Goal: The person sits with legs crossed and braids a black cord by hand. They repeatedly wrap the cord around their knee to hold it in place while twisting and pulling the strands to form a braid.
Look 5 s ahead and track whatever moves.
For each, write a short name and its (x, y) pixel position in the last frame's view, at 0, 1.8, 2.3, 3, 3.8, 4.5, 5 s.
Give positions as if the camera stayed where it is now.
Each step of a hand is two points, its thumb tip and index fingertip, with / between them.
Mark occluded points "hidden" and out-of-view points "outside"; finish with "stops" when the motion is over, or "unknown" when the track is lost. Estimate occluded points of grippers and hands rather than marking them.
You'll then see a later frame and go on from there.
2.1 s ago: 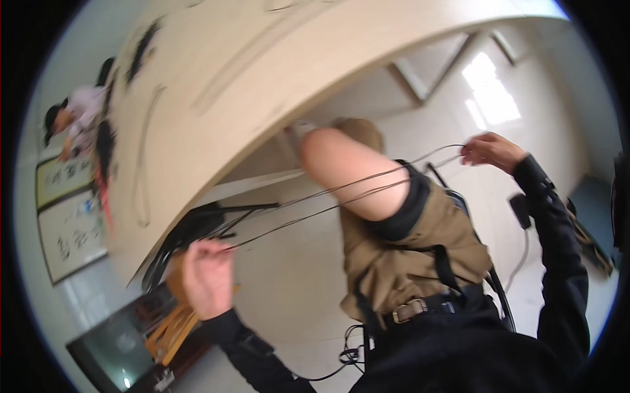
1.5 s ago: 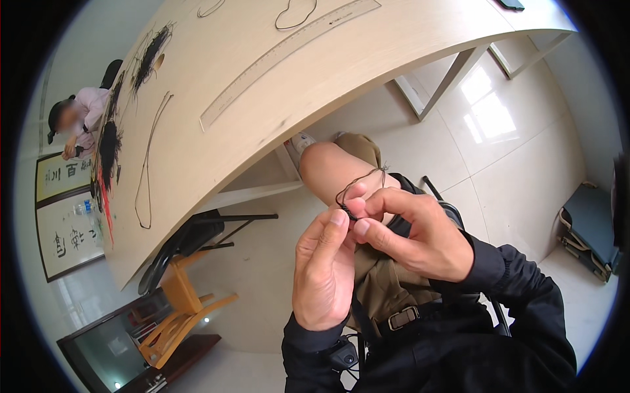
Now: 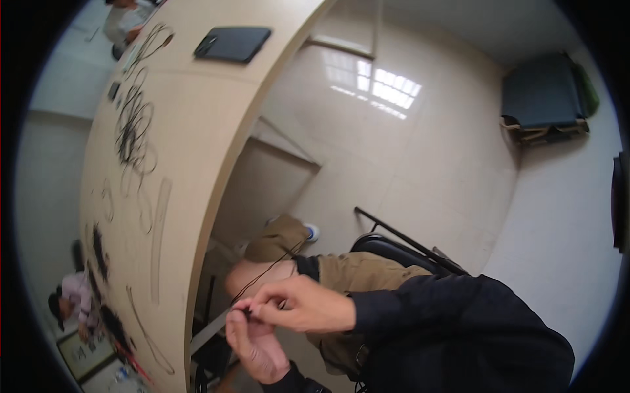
black cord: (247, 311) (261, 315) (262, 315) (262, 313) (264, 335) (257, 322) (251, 319)
left hand: (232, 313)/(243, 304) (251, 322)/(258, 308) (254, 324)/(258, 309) (257, 321)/(260, 305) (262, 340)/(270, 334) (254, 329)/(263, 324) (241, 331)/(250, 320)
right hand: (258, 311)/(259, 310) (272, 317)/(276, 315) (270, 317)/(277, 312) (268, 315)/(277, 311) (266, 331)/(266, 325) (273, 325)/(263, 316) (265, 306)/(260, 296)

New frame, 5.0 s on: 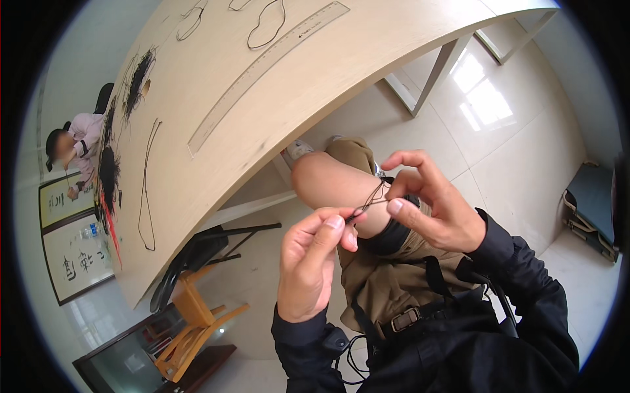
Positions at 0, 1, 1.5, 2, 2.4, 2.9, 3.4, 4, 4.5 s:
black cord: (360, 210) (372, 215) (376, 210) (379, 211) (365, 191) (354, 179) (349, 193) (360, 202) (359, 205)
left hand: (343, 221)/(358, 211) (365, 221)/(366, 212) (365, 218)/(367, 211) (364, 213)/(380, 210) (349, 192)/(362, 206) (339, 179)/(352, 192) (338, 199)/(357, 192) (350, 208)/(356, 202) (350, 206)/(353, 203)
right hand: (394, 201)/(386, 188) (395, 227)/(395, 212) (389, 204)/(384, 220) (389, 209)/(389, 216) (373, 186)/(372, 180) (360, 174)/(356, 169) (365, 205)/(360, 188) (393, 198)/(391, 185) (458, 202)/(434, 189)

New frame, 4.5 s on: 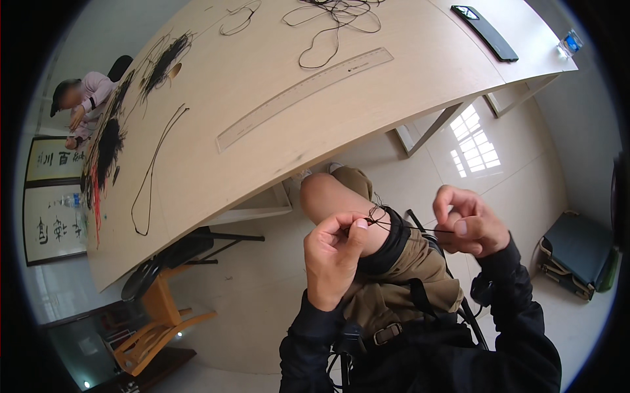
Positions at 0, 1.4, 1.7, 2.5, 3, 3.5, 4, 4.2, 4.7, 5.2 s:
black cord: (374, 221) (387, 228) (388, 233) stops
left hand: (364, 221)/(364, 220) (382, 236)/(381, 226) (384, 238)/(384, 225) (384, 239)/(385, 227) stops
right hand: (455, 226)/(437, 215) (396, 220)/(397, 231) (397, 216)/(394, 230) (399, 229)/(399, 229) (399, 227)/(398, 234) (399, 227)/(398, 231) (401, 230)/(400, 231) stops

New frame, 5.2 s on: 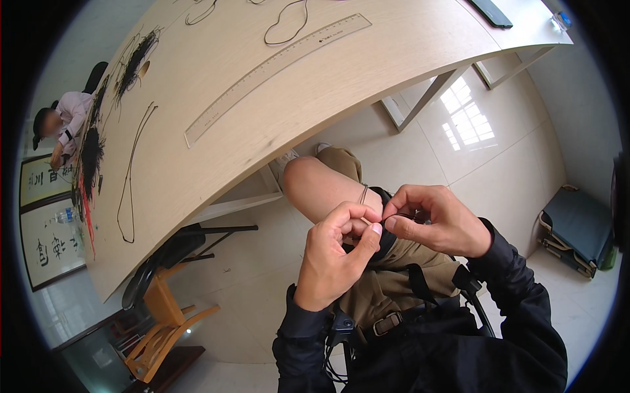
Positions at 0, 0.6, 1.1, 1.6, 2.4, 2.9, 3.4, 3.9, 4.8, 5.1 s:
right hand: (392, 221)/(390, 221) (392, 217)/(390, 220) (393, 221)/(392, 219) (393, 223)/(394, 221) (395, 221)/(394, 221) (396, 223)/(397, 221) (396, 219)/(394, 223) (390, 226)/(386, 234) (391, 225)/(389, 233) (391, 224)/(389, 223)

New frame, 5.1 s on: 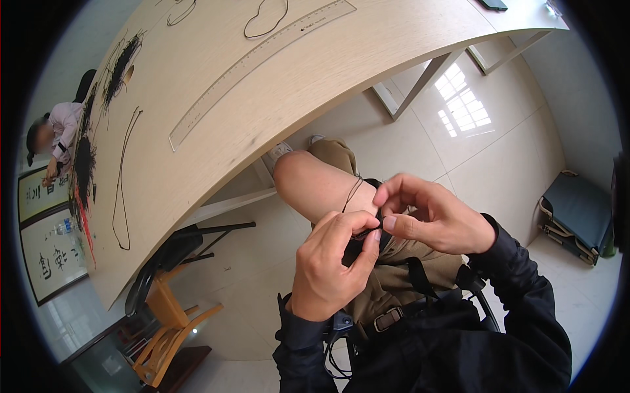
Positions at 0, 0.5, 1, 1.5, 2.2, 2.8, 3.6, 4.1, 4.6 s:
left hand: (374, 232)/(370, 221) (370, 227)/(367, 222) (369, 229)/(368, 219) (367, 228)/(365, 221) (376, 237)/(369, 230) (368, 231)/(362, 225) (365, 236)/(361, 230) (369, 236)/(365, 229) (365, 234)/(360, 223)
right hand: (386, 221)/(385, 219) (390, 229)/(389, 222) (387, 226)/(383, 218) (386, 221)/(383, 221) (386, 224)/(385, 225) (381, 227)/(382, 216) (387, 233)/(384, 224) (387, 235)/(386, 227) (384, 228)/(384, 223)

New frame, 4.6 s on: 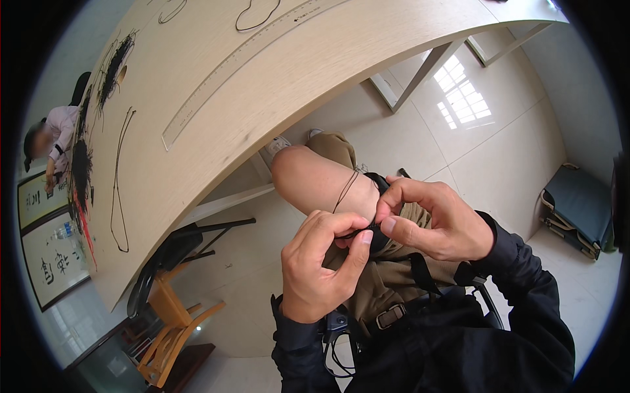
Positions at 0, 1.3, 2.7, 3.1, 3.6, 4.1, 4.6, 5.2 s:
black cord: (371, 225) (366, 220) (370, 226) (371, 227) (353, 214) (352, 212) (338, 197) (347, 189)
left hand: (366, 231)/(361, 221) (362, 224)/(355, 215) (362, 230)/(358, 222) (369, 232)/(367, 221) (327, 219)/(345, 210) (312, 216)/(328, 220) (283, 202)/(297, 213) (274, 212)/(283, 222)
right hand: (387, 225)/(386, 220) (391, 213)/(388, 212) (392, 217)/(392, 219) (389, 219)/(388, 219) (381, 223)/(377, 219) (388, 203)/(387, 212) (397, 175)/(399, 193) (418, 150)/(422, 166)

